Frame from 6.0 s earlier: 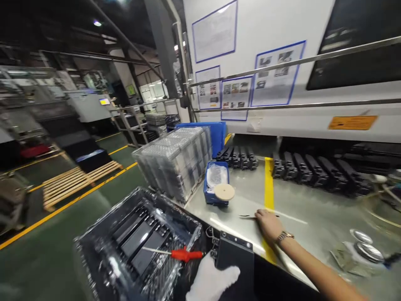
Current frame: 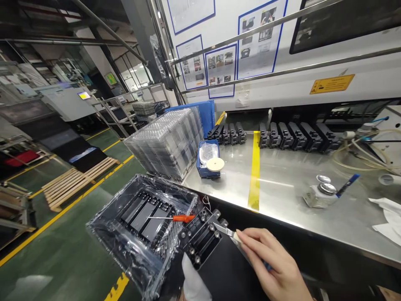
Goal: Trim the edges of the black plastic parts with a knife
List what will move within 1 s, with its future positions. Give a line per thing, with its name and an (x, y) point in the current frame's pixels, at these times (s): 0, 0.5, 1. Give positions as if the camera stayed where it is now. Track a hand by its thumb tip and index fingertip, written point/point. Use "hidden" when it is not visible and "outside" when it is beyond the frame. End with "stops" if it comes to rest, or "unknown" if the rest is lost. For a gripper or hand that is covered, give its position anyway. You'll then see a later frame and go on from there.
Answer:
small knife with pale handle: (233, 236) (235, 233) (244, 227)
right hand: (247, 244)/(234, 236) (250, 240)/(238, 232) (258, 239)/(246, 230)

